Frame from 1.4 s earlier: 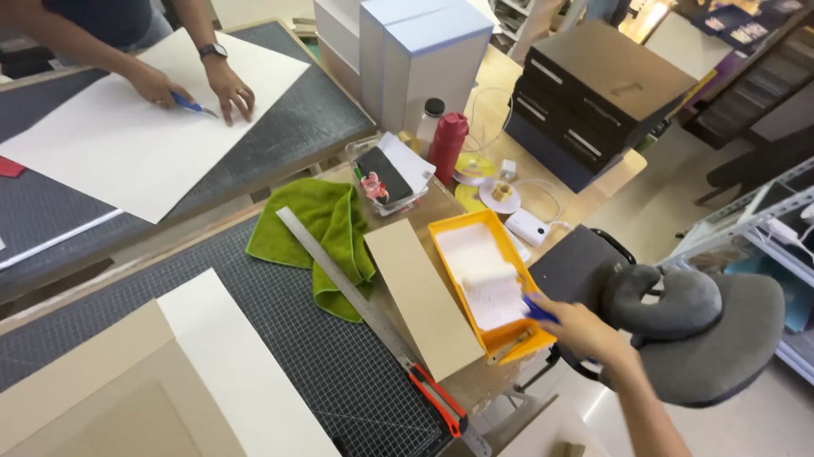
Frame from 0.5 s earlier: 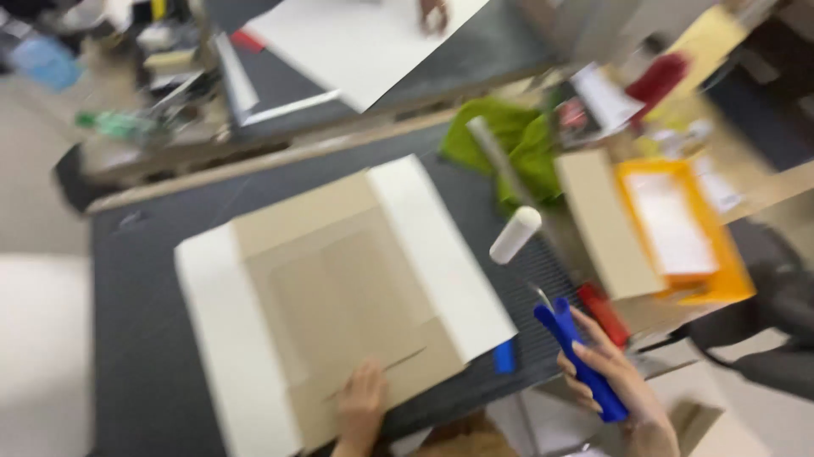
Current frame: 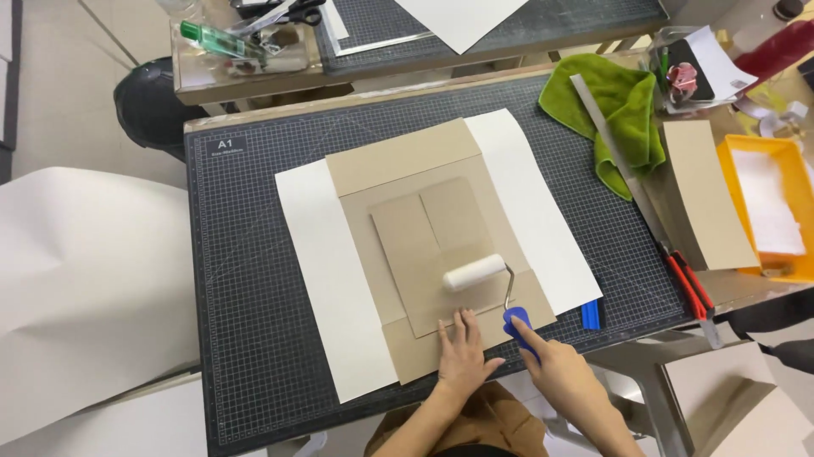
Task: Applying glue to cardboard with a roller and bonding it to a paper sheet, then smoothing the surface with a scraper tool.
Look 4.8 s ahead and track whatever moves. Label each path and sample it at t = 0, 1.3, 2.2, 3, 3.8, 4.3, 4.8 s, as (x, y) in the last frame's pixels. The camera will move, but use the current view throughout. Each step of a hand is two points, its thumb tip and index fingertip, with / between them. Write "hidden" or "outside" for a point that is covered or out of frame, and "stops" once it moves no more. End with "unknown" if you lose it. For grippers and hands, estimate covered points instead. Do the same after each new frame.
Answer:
paint roller with blue handle: (513, 314) (452, 280) (472, 344) (514, 330) (541, 343) (513, 271) (493, 224)
left hand: (504, 361)/(472, 313) (511, 365)/(484, 314) (450, 367)/(454, 364) (447, 250)/(452, 246) (447, 250)/(455, 246) (449, 275)/(455, 268) (474, 329)/(474, 303)
right hand: (522, 350)/(509, 317) (449, 299)/(444, 274) (485, 392)/(471, 346) (528, 375)/(514, 336) (550, 378)/(535, 335) (527, 301)/(510, 273) (503, 242)/(487, 224)

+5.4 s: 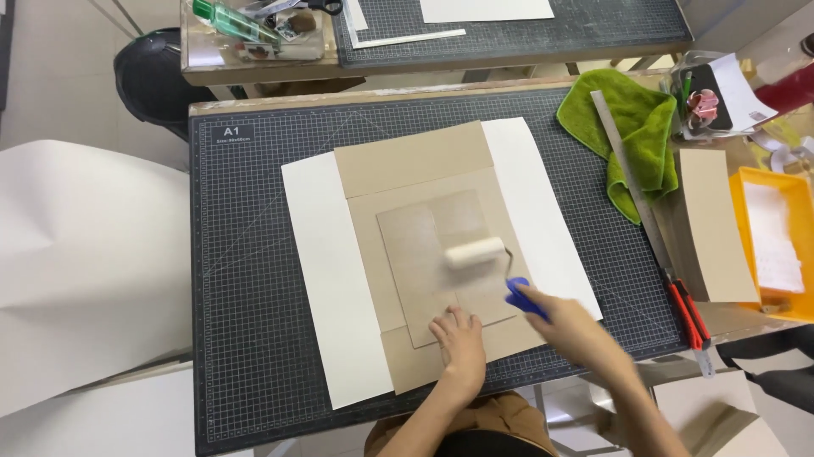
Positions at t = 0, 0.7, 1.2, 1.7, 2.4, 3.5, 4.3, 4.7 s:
paint roller with blue handle: (515, 284) (501, 304) (489, 274) (479, 236) (501, 304) (525, 365) (488, 222) (545, 261)
left hand: (468, 345)/(470, 318) (470, 353)/(471, 316) (469, 350)/(472, 317) (465, 342)/(471, 318) (440, 249)/(443, 243) (438, 250)/(446, 244) (467, 349)/(474, 323) (472, 356)/(476, 319)
right hand: (530, 312)/(518, 285) (533, 360)/(514, 310) (507, 316)/(494, 272) (508, 294)/(493, 247) (529, 380)/(518, 326) (554, 430)/(539, 371) (516, 272)/(501, 226) (540, 315)/(547, 291)

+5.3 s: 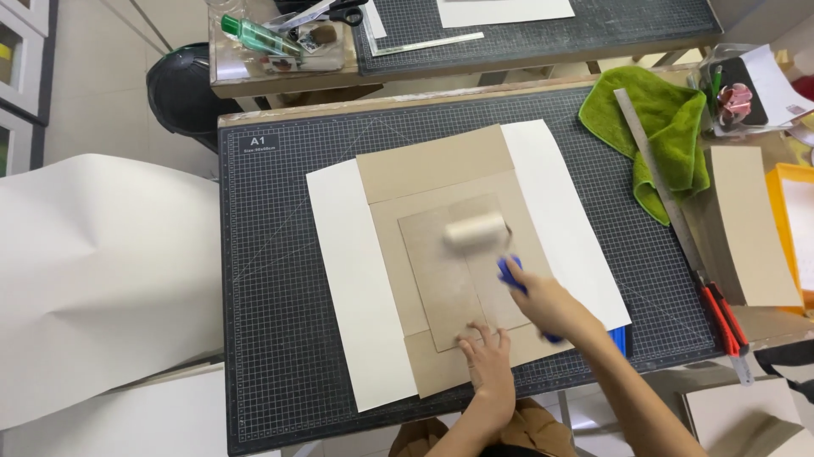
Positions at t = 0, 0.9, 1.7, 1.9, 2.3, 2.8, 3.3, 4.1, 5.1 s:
paint roller with blue handle: (507, 263) (484, 256) (447, 252) (475, 302) (489, 354) (502, 395) (485, 361) (497, 391) (449, 255)
left hand: (493, 362)/(497, 330) (491, 363)/(498, 328) (483, 361)/(490, 335) (500, 362)/(473, 348) (440, 386)/(444, 346) (465, 249)/(476, 243) (460, 254)/(473, 246) (459, 255)/(473, 245) (433, 323)/(444, 312)
right hand: (516, 290)/(507, 260) (488, 279)/(481, 251) (455, 288)/(447, 256) (471, 318)/(466, 285) (490, 390)/(486, 344) (500, 431)/(499, 383) (488, 413)/(490, 368) (495, 434)/(496, 387) (447, 288)/(446, 256)

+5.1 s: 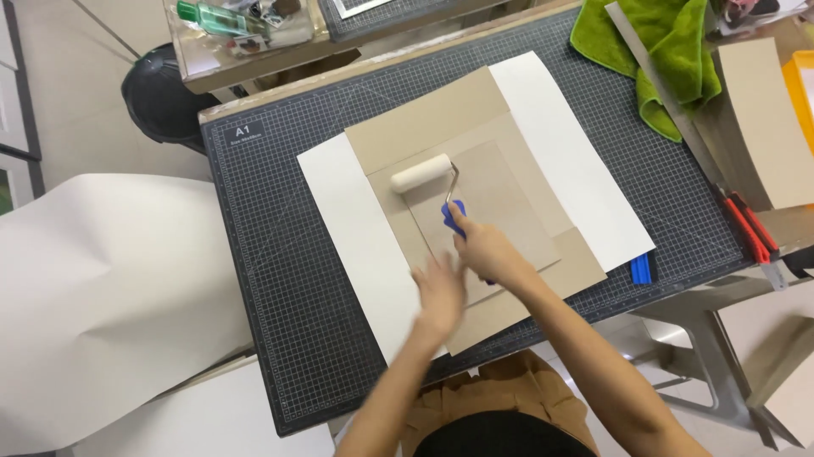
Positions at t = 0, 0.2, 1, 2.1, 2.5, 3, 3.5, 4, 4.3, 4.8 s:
paint roller with blue handle: (452, 207) (474, 189) (568, 290) (593, 301) (518, 178) (559, 241) (487, 175) (546, 324) (446, 207) (482, 263)
left hand: (447, 278)/(457, 267) (464, 304)/(470, 293) (474, 216)/(480, 213) (472, 219)/(479, 218) (505, 303)/(510, 275) (508, 307)/(509, 275) (509, 304)/(512, 271) (468, 346)/(469, 304) (466, 343)/(465, 307) (441, 357)/(451, 309)
right hand: (455, 240)/(449, 210) (483, 224)/(474, 194) (577, 328)/(569, 287) (607, 334)/(591, 297) (527, 202)/(516, 175) (568, 269)/(554, 235) (496, 199)/(486, 170) (555, 357)/(542, 312) (455, 233)/(444, 202) (487, 298)/(480, 255)

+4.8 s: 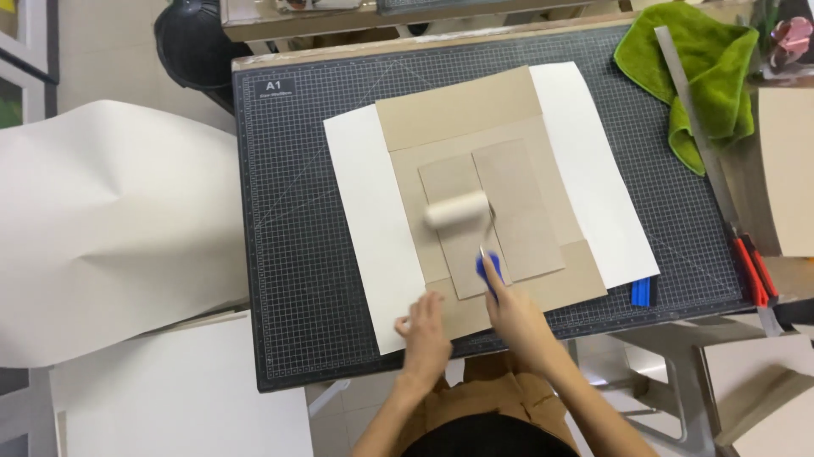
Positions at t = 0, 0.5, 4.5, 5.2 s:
paint roller with blue handle: (487, 259) (717, 323) hidden outside
rectangular cardboard panel: (518, 211) (518, 211) (548, 174) (604, 194)
left hand: (429, 345)/(447, 300) (399, 299)/(398, 263) (473, 181)/(488, 166) (527, 204)/(584, 133)
right hand: (486, 294)/(486, 251) (725, 353)/(733, 307) (655, 172)/(675, 151) (617, 264)/(644, 212)

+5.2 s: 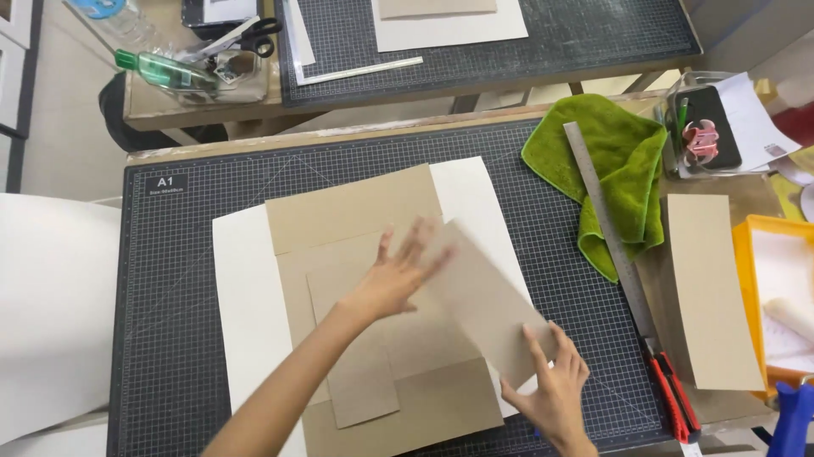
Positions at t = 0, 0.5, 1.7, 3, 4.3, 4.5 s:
rectangular cardboard panel: (490, 302) (491, 270) (484, 268) (487, 279) (465, 289) (465, 289)
rectangular cardboard panel: (351, 345) (351, 345) (351, 345) (351, 345) (353, 385) (333, 360)
left hand: (408, 312)/(453, 246) (436, 247)/(443, 223) (443, 244)/(444, 224) (474, 258)/(500, 231) outside/(301, 414) (254, 426)/(250, 383)
right hand: (502, 383)/(524, 329) (480, 342)/(510, 311) (487, 340)/(502, 314) (482, 344)/(470, 304) (344, 369)/(284, 401) (311, 322)/(283, 298)

